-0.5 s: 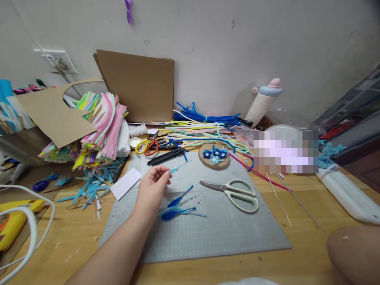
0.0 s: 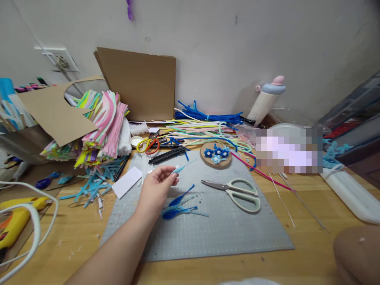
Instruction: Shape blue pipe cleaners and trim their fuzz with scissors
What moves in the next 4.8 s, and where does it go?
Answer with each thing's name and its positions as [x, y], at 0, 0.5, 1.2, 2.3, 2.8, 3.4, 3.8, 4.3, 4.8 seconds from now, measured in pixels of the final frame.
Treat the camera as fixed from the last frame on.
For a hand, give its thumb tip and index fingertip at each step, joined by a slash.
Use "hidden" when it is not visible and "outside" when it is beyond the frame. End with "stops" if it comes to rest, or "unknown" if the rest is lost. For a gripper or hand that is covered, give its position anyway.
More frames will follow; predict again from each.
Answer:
light blue pipe cleaner: [181, 168] [183, 170] [185, 168] [190, 174] [190, 174] [191, 175] [192, 175] [193, 181] [193, 182]
red lighter: hidden [233, 181] [209, 176] [213, 176] stops
left hand: [179, 172]/[175, 170] [178, 172]/[175, 172] [179, 175]/[175, 176] [183, 179]/[179, 179] [184, 179]/[180, 180] [186, 180]/[181, 181] [186, 180]/[180, 181] [187, 186]/[183, 189] [186, 187]/[183, 189]

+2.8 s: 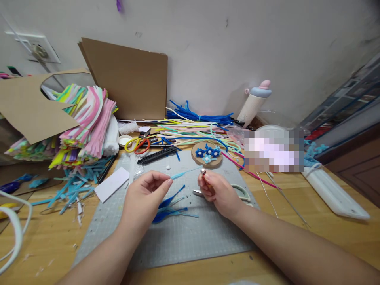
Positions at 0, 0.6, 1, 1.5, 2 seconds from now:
light blue pipe cleaner: [180, 174] [181, 175] [182, 175] [183, 182] [183, 183]
left hand: [173, 179]/[169, 181] [176, 181]/[171, 181] [176, 180]/[170, 181] [177, 187]/[173, 190] [175, 188]/[173, 189]
right hand: [202, 175]/[203, 186] [200, 175]/[202, 186] [204, 173]/[203, 186] [202, 178]/[203, 178] [201, 178]/[202, 177]

